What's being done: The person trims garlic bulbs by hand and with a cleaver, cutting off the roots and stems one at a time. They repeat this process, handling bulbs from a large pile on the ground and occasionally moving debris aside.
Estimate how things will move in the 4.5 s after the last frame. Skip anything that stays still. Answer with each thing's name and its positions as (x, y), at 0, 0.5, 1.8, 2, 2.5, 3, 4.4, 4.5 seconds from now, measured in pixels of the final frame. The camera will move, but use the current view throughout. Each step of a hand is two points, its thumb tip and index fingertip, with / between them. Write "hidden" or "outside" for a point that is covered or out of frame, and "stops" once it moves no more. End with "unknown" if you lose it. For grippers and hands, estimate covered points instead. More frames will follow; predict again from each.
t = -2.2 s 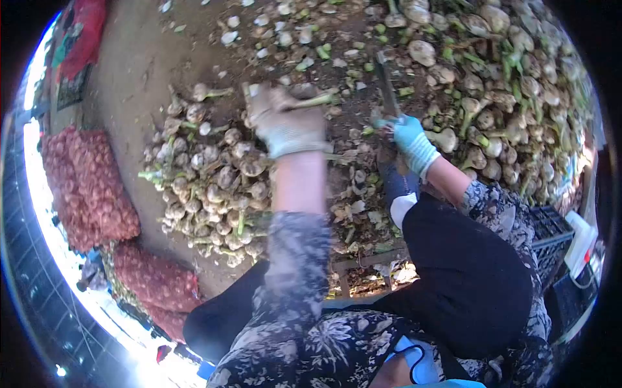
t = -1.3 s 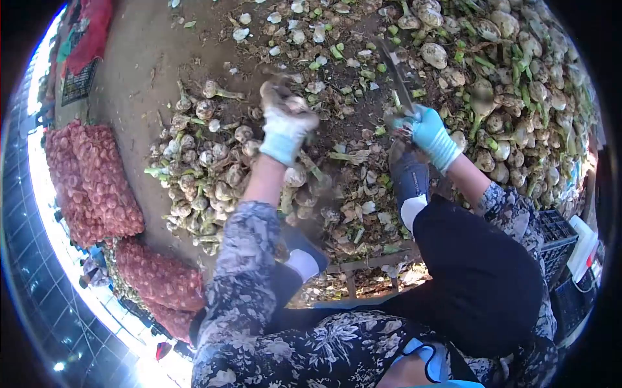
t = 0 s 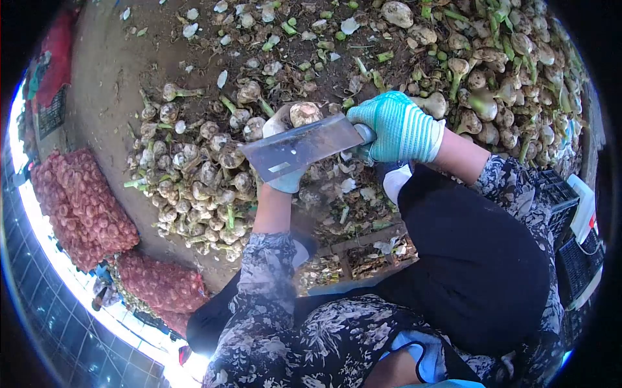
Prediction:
steel cleaver: (301, 145) (328, 90) (339, 84) (352, 66) (297, 131) (385, 68) (343, 69) (352, 62)
garlic bulb with stem: (304, 115) (299, 133) hidden hidden hidden hidden hidden hidden
garlic bulb with stem: (249, 92) (249, 92) (242, 87) (240, 87) (299, 104) (288, 123) hidden hidden
garlic bulb with stem: (256, 129) (256, 129) hidden hidden hidden hidden (254, 127) (264, 111)
left hand: (317, 125)/(301, 102) (318, 130)/(309, 107) (258, 93)/(226, 101) (251, 93)/(228, 91) (321, 126)/(288, 92) (316, 127)/(279, 97) (267, 136)/(237, 127) (272, 128)/(244, 109)
right hand: (366, 146)/(358, 125) (380, 123)/(378, 105) (341, 125)/(357, 125) (350, 112)/(367, 110) (353, 139)/(355, 120) (393, 92)/(398, 87) (347, 113)/(355, 108) (350, 112)/(357, 104)

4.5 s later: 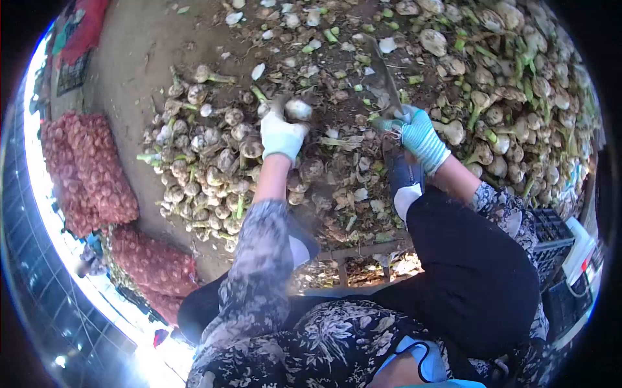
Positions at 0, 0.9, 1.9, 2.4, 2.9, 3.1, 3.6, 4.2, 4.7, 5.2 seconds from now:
steel cleaver: (387, 80) (329, 154) (385, 62) (359, 111) (372, 84) (393, 64) (322, 144) (373, 68) (370, 88) (378, 87)
garlic bulb with stem: (297, 110) (330, 128) (312, 93) (289, 85) hidden hidden hidden hidden hidden hidden
garlic bulb with stem: (265, 109) (265, 109) (265, 109) (264, 110) (263, 110) (263, 115) (325, 117) (294, 71) (525, 43) hidden
left hand: (302, 127)/(277, 104) (351, 161)/(326, 116) (273, 100)/(321, 81) (277, 83)/(300, 70) (260, 115)/(265, 100) (272, 123)/(264, 104) (331, 131)/(322, 104) (281, 60)/(295, 57) (351, 82)/(350, 74) (315, 124)/(299, 121)
right hand: (378, 125)/(385, 120) (388, 157)/(385, 139) (386, 119)/(394, 115) (349, 150)/(351, 142) (371, 125)/(375, 116) (387, 112)/(391, 96) (376, 156)/(378, 139) (357, 132)/(361, 122) (374, 132)/(372, 133) (380, 124)/(377, 128)

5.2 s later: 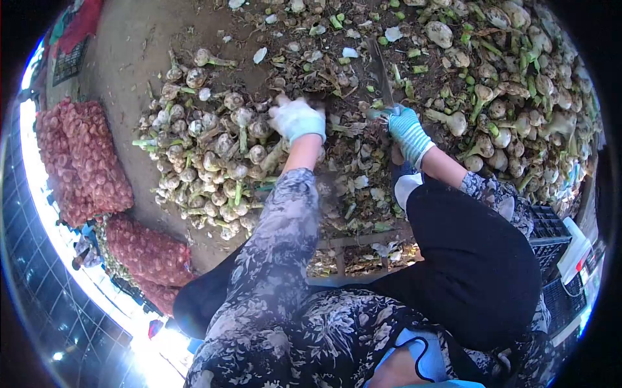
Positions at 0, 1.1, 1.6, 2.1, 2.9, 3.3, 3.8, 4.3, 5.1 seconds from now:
steel cleaver: (382, 75) (342, 115) (327, 140) (379, 63) (394, 74) (387, 77) (324, 157) (419, 80) (320, 156)
garlic bulb with stem: (283, 124) (332, 87) (333, 109) (293, 65) hidden hidden hidden hidden hidden
large garlic bulb with stem: hidden hidden hidden hidden hidden (318, 107) (330, 121) (335, 139) (310, 131)
left hand: (317, 108)/(301, 105) (355, 103)/(321, 68) (354, 132)/(322, 94) (286, 56)/(295, 52) (320, 96)/(303, 92) (323, 99)/(331, 102) (325, 147)/(317, 116) (366, 164)/(328, 101) (285, 145)/(313, 131)
right hand: (383, 111)/(380, 115) (388, 136)/(392, 117) (392, 140)/(391, 121) (370, 119)/(374, 117) (389, 112)/(387, 109) (382, 119)/(384, 115) (388, 163)/(386, 141) (417, 101)/(424, 94) (385, 138)/(387, 125)

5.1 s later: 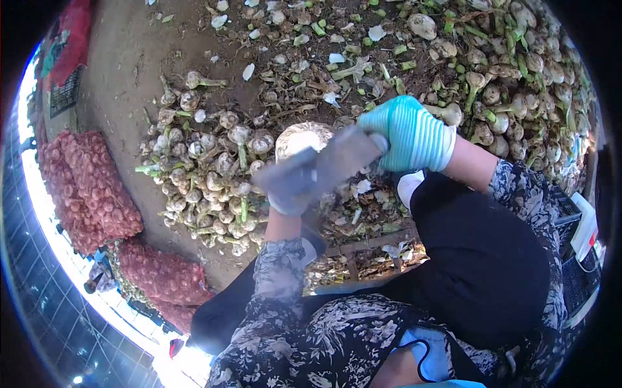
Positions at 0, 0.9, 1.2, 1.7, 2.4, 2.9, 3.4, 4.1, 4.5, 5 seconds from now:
steel cleaver: (316, 167) (347, 113) (351, 95) (367, 76) (318, 148) (340, 97) (390, 43) (368, 74) (332, 66) (386, 69)
large garlic bulb with stem: (303, 144) (265, 89) hidden hidden hidden hidden hidden hidden hidden hidden
garlic bulb with stem: (260, 142) (260, 142) (260, 142) (249, 122) (310, 116) (313, 114) (286, 77) (266, 80) (284, 87) hidden
garlic bulb with stem: hidden hidden hidden (253, 121) (253, 121) (253, 121) (253, 121) (253, 121) (253, 121) (260, 103)
left hand: (280, 161)/(306, 143) (241, 90)/(274, 64) (490, 26)/(448, 5) (264, 124)/(241, 130) (321, 138)/(304, 105) (338, 129)/(321, 103) (267, 82)/(299, 72) (243, 87)/(260, 73) (257, 84)/(276, 70) (263, 108)/(251, 95)
right hand: (379, 141)/(379, 128) (349, 147)/(348, 145) (366, 138)/(360, 137) (370, 114)/(372, 118) (376, 147)/(376, 129) (386, 124)/(385, 107) (391, 94)/(395, 91) (350, 127)/(354, 123) (341, 117)/(345, 101) (379, 112)/(387, 108)

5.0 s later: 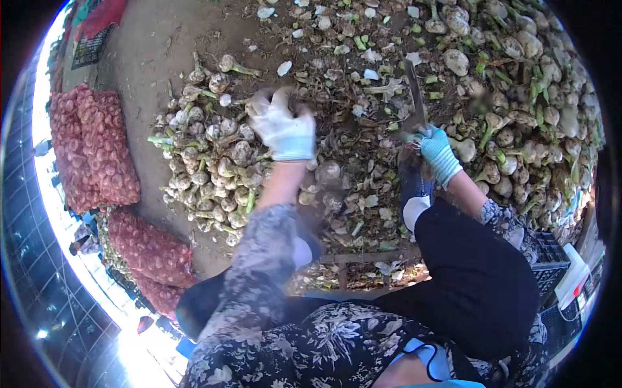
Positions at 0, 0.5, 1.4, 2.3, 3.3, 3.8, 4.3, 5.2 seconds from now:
steel cleaver: (416, 95) (416, 99) (339, 147) (375, 127) (344, 149) (341, 157) (349, 165) (408, 82)
garlic bulb with stem: (295, 100) (301, 88) (341, 120) (328, 69) hidden hidden hidden hidden
garlic bulb with stem: hidden (303, 139) hidden hidden (355, 117) (351, 124) (352, 130) (306, 83)
left hand: (298, 106)/(290, 91) (283, 75)/(291, 70) (325, 121)/(340, 110) (308, 75)/(334, 62) (362, 146)/(345, 105) (356, 135)/(343, 107) (355, 143)/(350, 117) (278, 80)/(320, 74)
right hand: (402, 134)/(409, 131) (394, 142)/(399, 132) (396, 162)/(393, 144) (368, 144)/(368, 147) (397, 171)/(400, 154) (396, 178)/(397, 161) (401, 174)/(401, 158) (383, 154)/(386, 146)

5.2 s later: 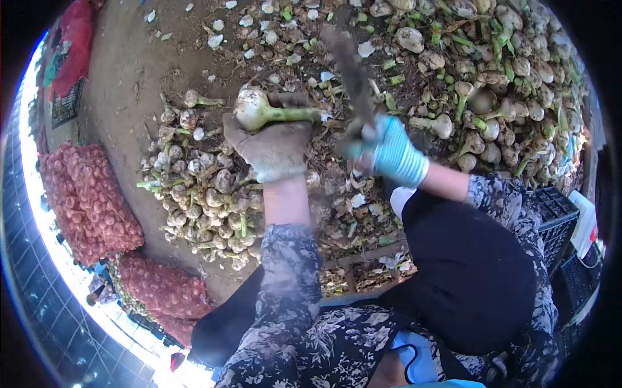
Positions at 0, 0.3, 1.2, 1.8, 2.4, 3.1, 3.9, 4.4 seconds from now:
steel cleaver: (352, 78) (320, 91) (362, 95) (340, 133) (323, 175) (338, 101) (370, 102) (378, 99)
garlic bulb with stem: hidden hidden (309, 180) (315, 142) (332, 146) (268, 113) hidden hidden
left hand: (226, 112)/(262, 96) (227, 123)/(253, 92) (305, 180)/(296, 196) (333, 143)/(307, 124) (345, 161)/(317, 133) (252, 105)/(269, 100) (294, 179)/(281, 170) (204, 6)/(202, 0)
right hand: (342, 157)/(346, 148) (317, 151)/(328, 145) (359, 135)/(364, 131) (375, 164)/(379, 146) (381, 185)/(377, 167) (336, 158)/(343, 156) (365, 137)/(366, 131) (368, 135)/(375, 132)

